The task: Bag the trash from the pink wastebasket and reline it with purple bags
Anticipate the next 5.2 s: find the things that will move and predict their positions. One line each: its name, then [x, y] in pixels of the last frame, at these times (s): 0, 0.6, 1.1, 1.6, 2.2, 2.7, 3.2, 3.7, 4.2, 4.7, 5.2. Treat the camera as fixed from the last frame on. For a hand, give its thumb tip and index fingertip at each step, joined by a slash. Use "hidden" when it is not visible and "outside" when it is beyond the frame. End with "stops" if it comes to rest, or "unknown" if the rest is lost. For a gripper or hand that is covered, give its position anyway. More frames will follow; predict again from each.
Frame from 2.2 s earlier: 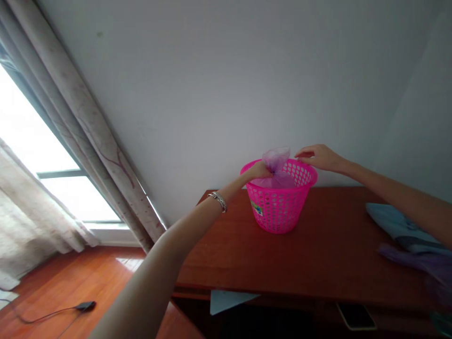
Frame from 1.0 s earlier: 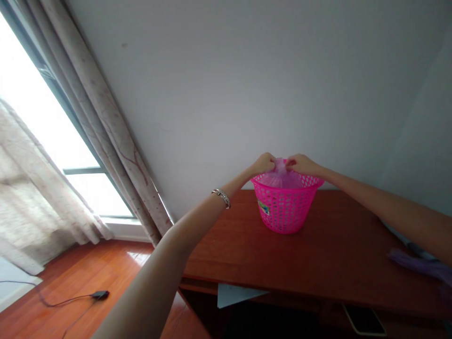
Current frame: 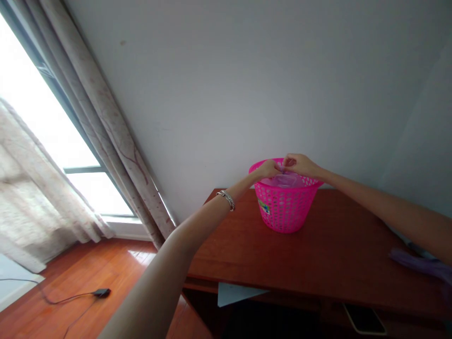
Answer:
left hand: [283, 175]/[279, 178] [277, 174]/[277, 177] [273, 175]/[274, 178] unknown
right hand: [283, 169]/[284, 168] [284, 171]/[283, 173] [287, 169]/[286, 171] [287, 172]/[285, 173] [294, 171]/[290, 172] [293, 170]/[289, 171] [297, 169]/[293, 168] [293, 169]/[293, 169] [292, 163]/[292, 164] stops

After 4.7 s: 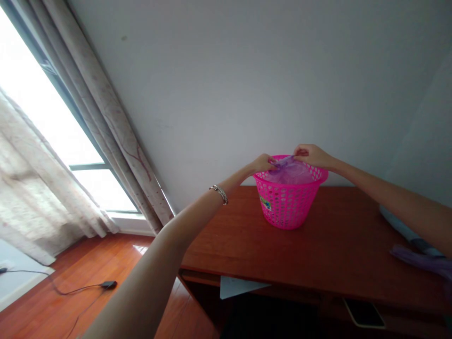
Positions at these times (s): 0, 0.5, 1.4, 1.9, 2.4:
translucent purple trash bag: [288, 171] [282, 169] [285, 153] [279, 153] [275, 157]
left hand: [277, 168]/[276, 170] [263, 162]/[267, 161] [276, 150]/[280, 150] [251, 135]/[253, 138] [247, 137]/[250, 137]
right hand: [292, 160]/[293, 158] [294, 157]/[295, 158] [300, 142]/[298, 132] [295, 159]/[291, 160] unknown

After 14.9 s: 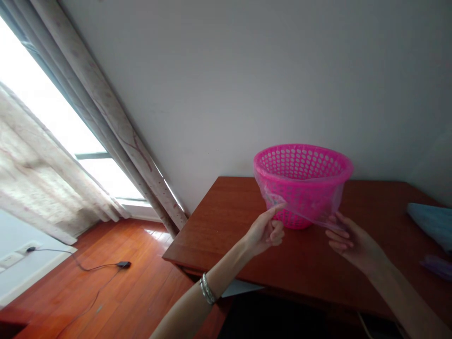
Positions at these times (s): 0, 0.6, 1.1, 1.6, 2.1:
translucent purple trash bag: [302, 193] [305, 191] [306, 195] [306, 193] [307, 180]
left hand: [276, 211]/[289, 208] [283, 215]/[274, 211] [281, 211]/[284, 209] [273, 203]/[273, 207] [275, 170]/[274, 174]
right hand: [336, 217]/[334, 221] [351, 208]/[340, 210] [348, 224]/[357, 207] [359, 214]/[352, 209] [360, 180]/[357, 177]

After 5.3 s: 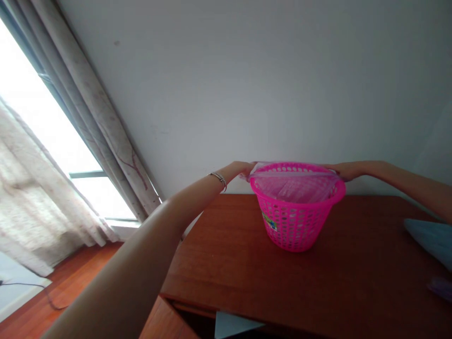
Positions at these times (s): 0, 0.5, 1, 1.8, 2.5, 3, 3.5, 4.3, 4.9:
translucent purple trash bag: [295, 184] [294, 174] [297, 168] [297, 167] [300, 166] [300, 167] [298, 177] [296, 177] [293, 179]
right hand: [331, 183]/[320, 180] [328, 170]/[322, 154] unknown

